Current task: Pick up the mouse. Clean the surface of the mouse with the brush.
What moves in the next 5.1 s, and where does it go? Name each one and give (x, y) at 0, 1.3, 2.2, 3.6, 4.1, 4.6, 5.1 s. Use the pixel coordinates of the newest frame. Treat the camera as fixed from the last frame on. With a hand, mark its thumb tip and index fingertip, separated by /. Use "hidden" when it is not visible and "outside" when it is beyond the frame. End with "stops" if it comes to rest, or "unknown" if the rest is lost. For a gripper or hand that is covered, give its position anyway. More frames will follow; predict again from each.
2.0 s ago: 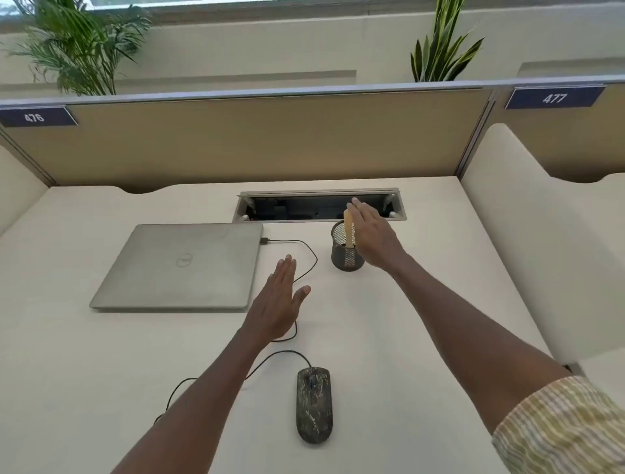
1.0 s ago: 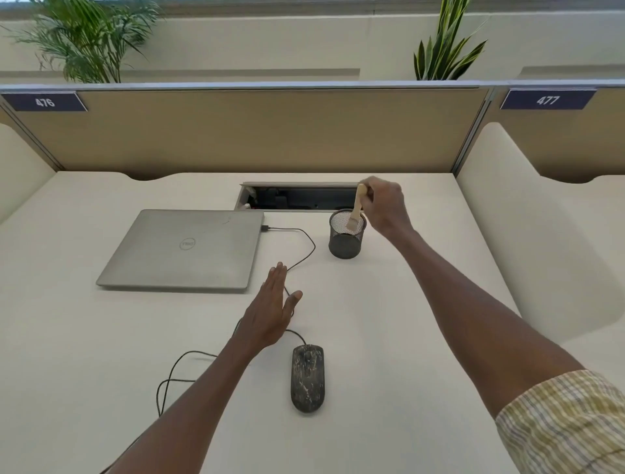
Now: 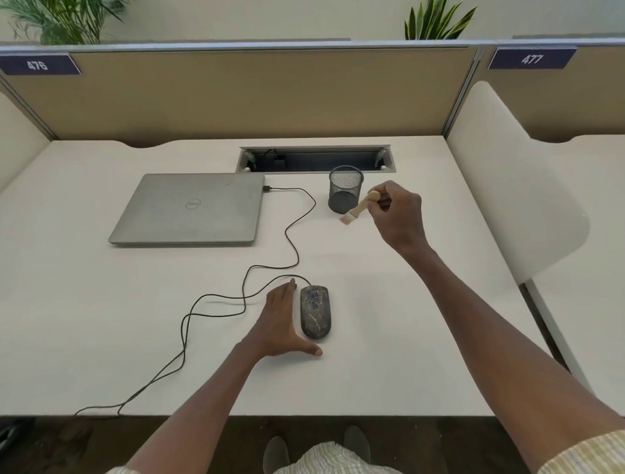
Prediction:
small wooden-handled brush: (360, 207) (363, 234) (291, 303) outside outside outside outside
dusty black wired mouse: (315, 312) (312, 311) (236, 359) outside outside outside outside
left hand: (324, 351)/(290, 280) (324, 340)/(303, 289) (249, 407)/(236, 317) outside outside outside outside
right hand: (374, 201)/(373, 199) (380, 230)/(376, 226) (321, 287)/(324, 275) outside outside outside outside

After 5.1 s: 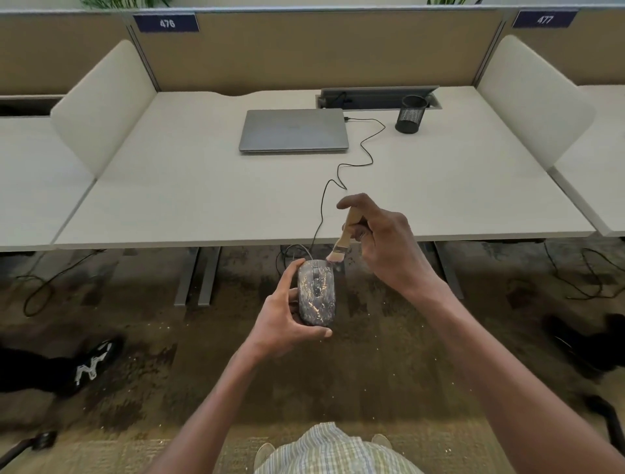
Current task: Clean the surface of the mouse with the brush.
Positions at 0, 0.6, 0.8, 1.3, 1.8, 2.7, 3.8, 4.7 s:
small wooden-handled brush: (346, 235) (341, 231) (339, 226) (333, 232) (333, 242) (352, 244) (360, 248) (345, 245)
left hand: (329, 334)/(302, 259) (337, 328)/(306, 252) (340, 326)/(310, 247) (341, 341)/(316, 259) (340, 343)/(318, 261) (338, 343)/(307, 261) (337, 340)/(305, 258) (334, 335)/(301, 256)
right hand: (362, 227)/(343, 202) (360, 220)/(341, 201) (359, 215)/(336, 197) (350, 221)/(325, 205) (355, 228)/(326, 218) (376, 234)/(353, 223) (379, 236)/(366, 225) (368, 233)/(350, 221)

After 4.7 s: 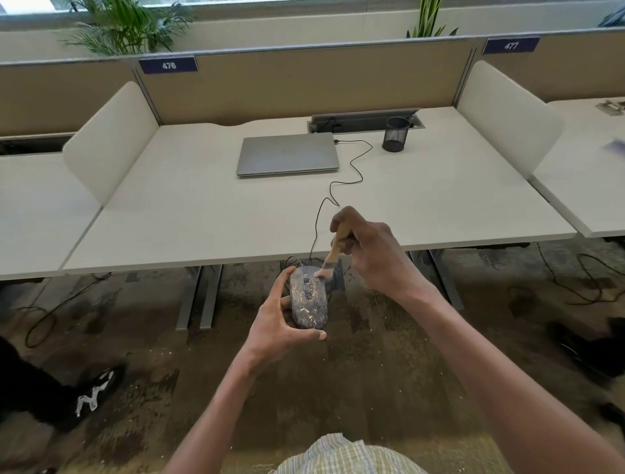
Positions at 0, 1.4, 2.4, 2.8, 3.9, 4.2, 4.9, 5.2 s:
small wooden-handled brush: (334, 251) (337, 235) (329, 243) (327, 242) (339, 250) (338, 255) (334, 260) (335, 260)
left hand: (329, 337)/(296, 266) (329, 338)/(302, 265) (334, 345)/(309, 269) (338, 346)/(311, 267) (329, 342)/(296, 266) (333, 342)/(302, 266) (337, 343)/(306, 266) (338, 343)/(307, 264)
right hand: (354, 239)/(336, 229) (363, 224)/(346, 214) (350, 226)/(330, 221) (346, 225)/(327, 220) (365, 236)/(344, 230) (359, 242)/(340, 236) (350, 251)/(332, 247) (349, 250)/(334, 246)

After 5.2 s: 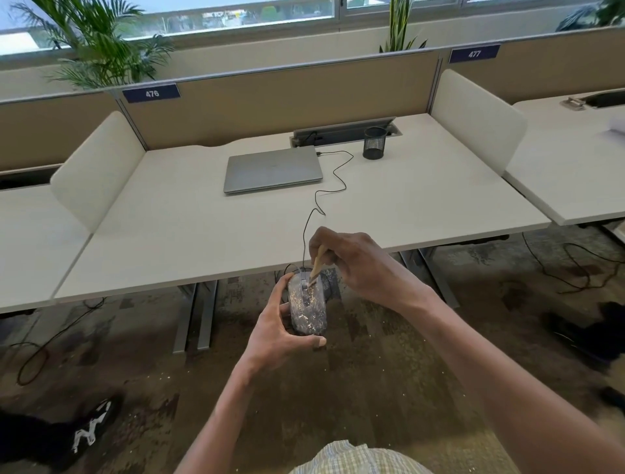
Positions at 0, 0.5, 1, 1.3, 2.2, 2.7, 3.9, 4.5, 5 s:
small wooden-handled brush: (317, 264) (319, 258) (323, 266) (324, 261) (331, 262) (335, 252) (334, 239) (314, 252) (298, 255)
dusty black wired mouse: (308, 304) (305, 302) (304, 304) (303, 302) (295, 301) (290, 296) (291, 285) (298, 289) (295, 291)
left hand: (328, 344)/(294, 271) (324, 339)/(290, 273) (324, 342)/(290, 273) (323, 339)/(288, 272) (320, 337)/(280, 271) (316, 333)/(275, 269) (319, 322)/(280, 259) (324, 324)/(283, 263) (320, 324)/(277, 265)
right hand: (330, 253)/(315, 250) (336, 246)/(320, 239) (340, 255)/(323, 248) (341, 250)/(326, 242) (355, 252)/(336, 242) (354, 242)/(349, 234) (355, 232)/(349, 223) (324, 245)/(312, 232) (305, 251)/(295, 239)

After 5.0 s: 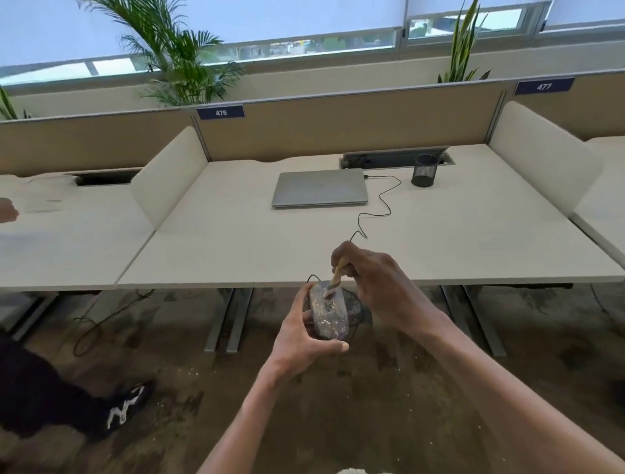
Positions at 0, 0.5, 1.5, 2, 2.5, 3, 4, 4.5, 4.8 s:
small wooden-handled brush: (337, 277) (329, 277) (329, 292) (338, 276) (348, 284) (358, 273) (337, 274) (335, 277) (348, 266)
right hand: (345, 274)/(336, 261) (340, 276)/(328, 264) (340, 289)/(326, 285) (355, 267)/(341, 260) (368, 273)/(352, 264) (385, 265)/(368, 255) (353, 271)/(338, 261) (350, 274)/(335, 265) (364, 262)/(351, 251)

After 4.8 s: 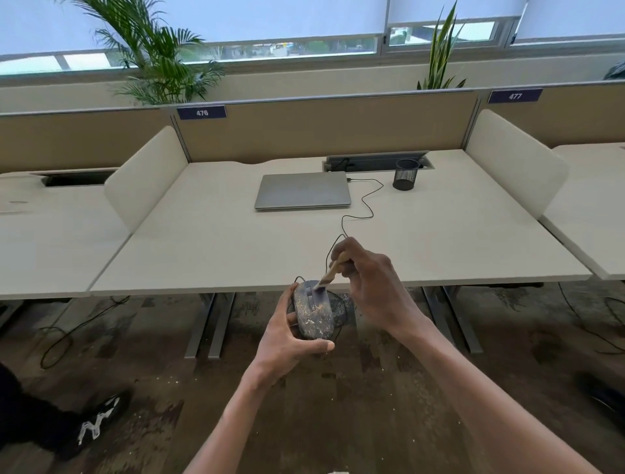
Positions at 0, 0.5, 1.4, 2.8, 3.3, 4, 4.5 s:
small wooden-handled brush: (333, 270) (334, 265) (323, 267) (340, 271) (352, 280) (365, 273) (365, 282)
left hand: (336, 347)/(300, 282) (340, 360)/(305, 288) (335, 359)/(303, 288) (340, 360)/(306, 288) (338, 358)/(306, 290) (334, 358)/(303, 288) (338, 354)/(306, 285)
right hand: (349, 266)/(336, 255) (353, 254)/(338, 245) (347, 257)/(327, 247) (365, 263)/(346, 253) (375, 268)/(359, 261) (385, 264)/(387, 254) (382, 274)/(385, 265)

